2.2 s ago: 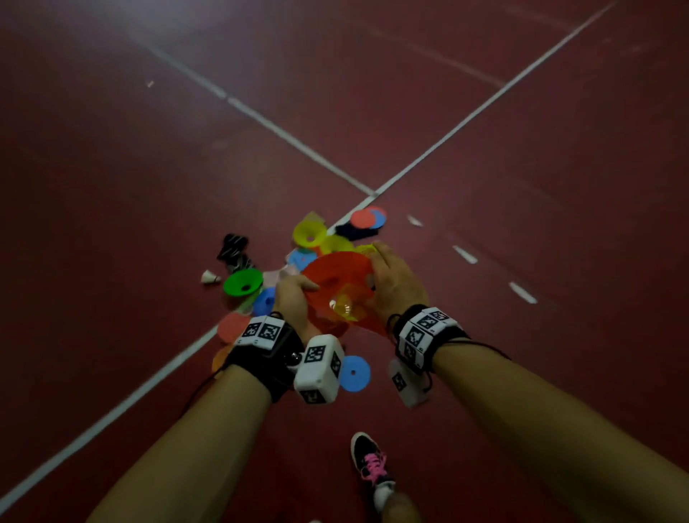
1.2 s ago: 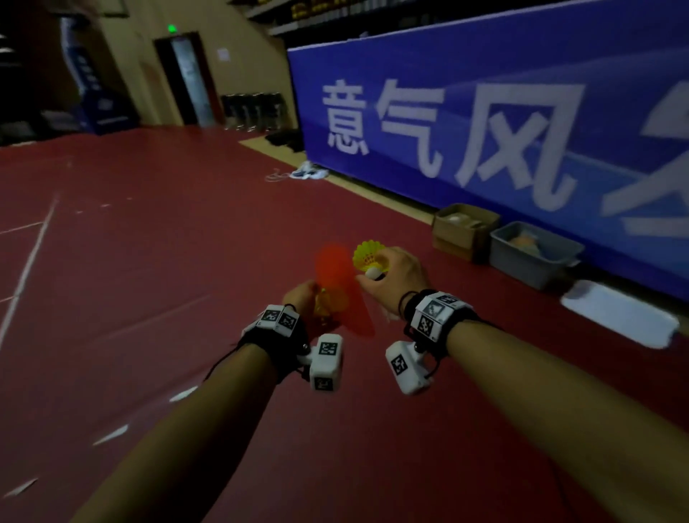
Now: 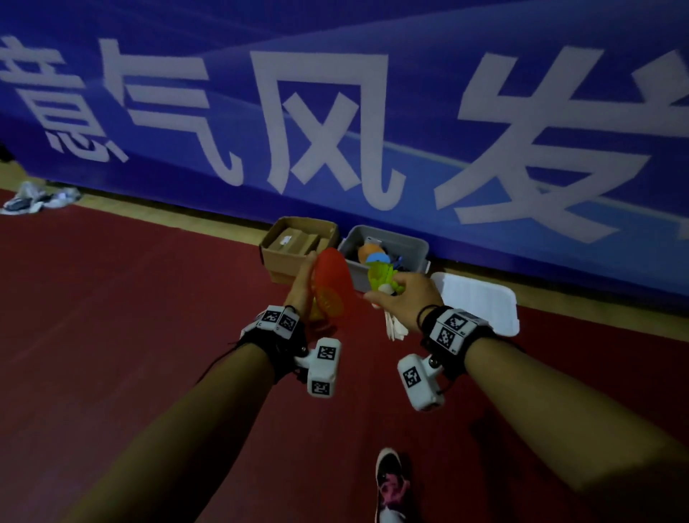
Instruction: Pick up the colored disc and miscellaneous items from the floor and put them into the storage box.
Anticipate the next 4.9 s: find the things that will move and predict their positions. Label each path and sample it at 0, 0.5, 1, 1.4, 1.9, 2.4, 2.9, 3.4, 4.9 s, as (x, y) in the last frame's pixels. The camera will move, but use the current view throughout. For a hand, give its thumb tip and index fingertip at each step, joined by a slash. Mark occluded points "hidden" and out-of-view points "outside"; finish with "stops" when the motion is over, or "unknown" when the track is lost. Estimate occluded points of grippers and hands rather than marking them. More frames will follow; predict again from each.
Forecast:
red-orange disc cone: (332, 286) (343, 195) (359, 166) (380, 161) (374, 166) hidden hidden hidden hidden
yellow and white shuttlecocks: (384, 281) (377, 193) (395, 165) (398, 157) hidden hidden hidden hidden hidden
left hand: (321, 249)/(334, 286) (347, 160)/(335, 191) (360, 137)/(358, 158) (378, 130)/(377, 151) (343, 141)/(345, 154) (257, 179)/(263, 195) (118, 422)/(136, 435) unknown
right hand: (365, 292)/(393, 300) (370, 205)/(381, 202) (387, 168)/(397, 168) (392, 158)/(399, 160) (365, 157)/(368, 159) (271, 191)/(274, 191) (143, 404)/(150, 394) unknown

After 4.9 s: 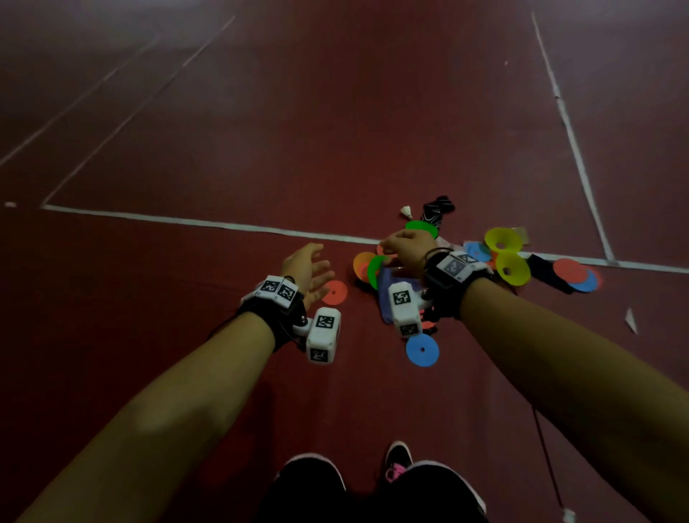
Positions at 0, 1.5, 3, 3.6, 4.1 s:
purple towel: (385, 293) (385, 293) (370, 234) (366, 235) (397, 263)
green disc cone: (376, 271) (376, 271) (376, 271) (380, 259) (414, 250)
left hand: (323, 245)/(326, 252) (374, 242)/(376, 244) (370, 238)/(371, 231) (362, 239)/(363, 232) (390, 246)/(393, 241)
right hand: (382, 245)/(384, 248) (379, 282)/(379, 285) (388, 259)/(389, 260) (385, 265)/(386, 264) (418, 253)/(419, 251)

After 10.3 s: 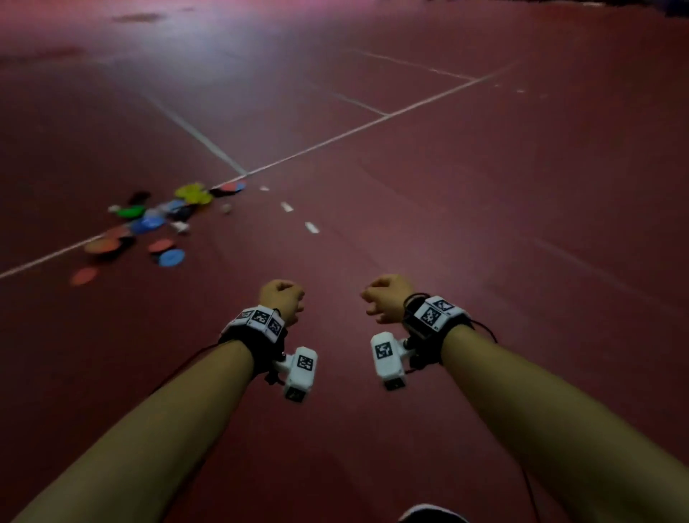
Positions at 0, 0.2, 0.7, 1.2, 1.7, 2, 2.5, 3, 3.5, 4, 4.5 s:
flat red marker disc: (160, 246) (160, 246) (160, 246) (160, 246) (160, 246) (160, 246) (160, 246) (160, 246) (153, 237) (131, 215) (130, 213)
left hand: (298, 293)/(303, 289) (199, 294)/(201, 291) (23, 244)/(25, 242) (11, 204)/(12, 201) (8, 156)/(11, 156) outside (62, 179)/(65, 181) (113, 217)/(113, 216) (120, 208)/(119, 208) (128, 211)/(125, 206) (127, 214)/(125, 210)
right hand: (362, 294)/(363, 296) (253, 271)/(254, 273) (84, 206)/(83, 207) (54, 175)/(52, 177) (60, 147)/(58, 149) (49, 143)/(44, 141) (88, 189)/(83, 187) (135, 234)/(135, 235) (149, 236)/(147, 234) (129, 213)/(131, 208) (150, 243)/(154, 239)

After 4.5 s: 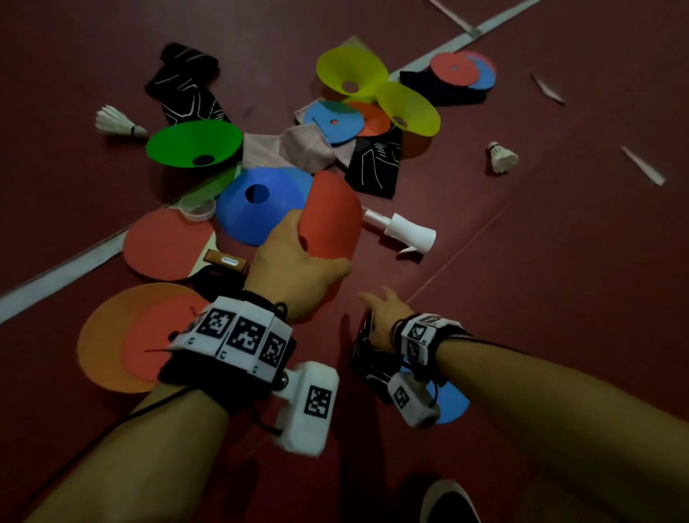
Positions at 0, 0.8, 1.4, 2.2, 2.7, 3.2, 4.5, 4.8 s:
flat red marker disc: (328, 229) (372, 239) (383, 239) hidden hidden hidden hidden hidden
black sleeve with white lines: (371, 358) (400, 354) (378, 327) hidden hidden hidden hidden hidden
flat blue marker disc: (448, 401) (418, 406) (371, 365) hidden hidden hidden hidden hidden
left hand: (351, 255)/(326, 224) (393, 274)/(368, 235) (400, 272)/(377, 239) unknown
right hand: (371, 334)/(360, 297) (416, 365)/(420, 363) (386, 321)/(387, 324) unknown

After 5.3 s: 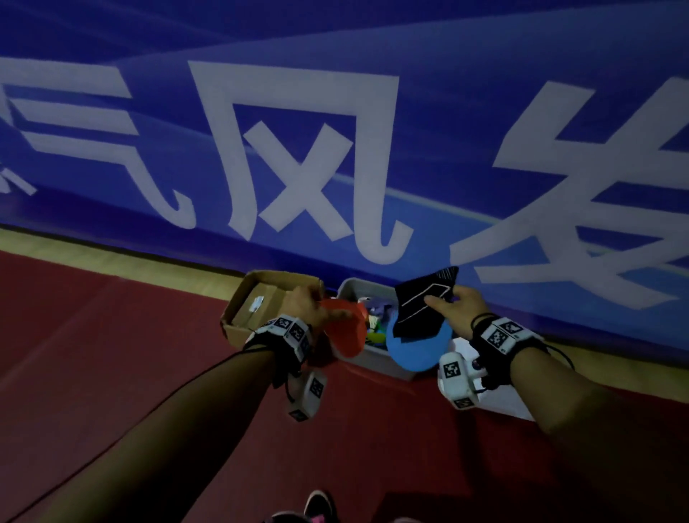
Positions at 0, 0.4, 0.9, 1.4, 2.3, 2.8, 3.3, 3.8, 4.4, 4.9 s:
flat red marker disc: (344, 326) (377, 262) (376, 240) hidden hidden hidden hidden hidden hidden hidden
black sleeve with white lines: (423, 305) (422, 256) (393, 240) hidden hidden hidden hidden hidden hidden hidden
flat blue marker disc: (418, 345) (427, 286) (395, 329) (395, 329) hidden hidden hidden hidden hidden hidden
left hand: (361, 303)/(327, 305) (380, 256)/(365, 256) (373, 239)/(361, 236) (211, 345)/(208, 352) unknown
right hand: (426, 299)/(433, 304) (419, 251)/(431, 255) (396, 228)/(400, 231) (226, 307)/(229, 306) unknown

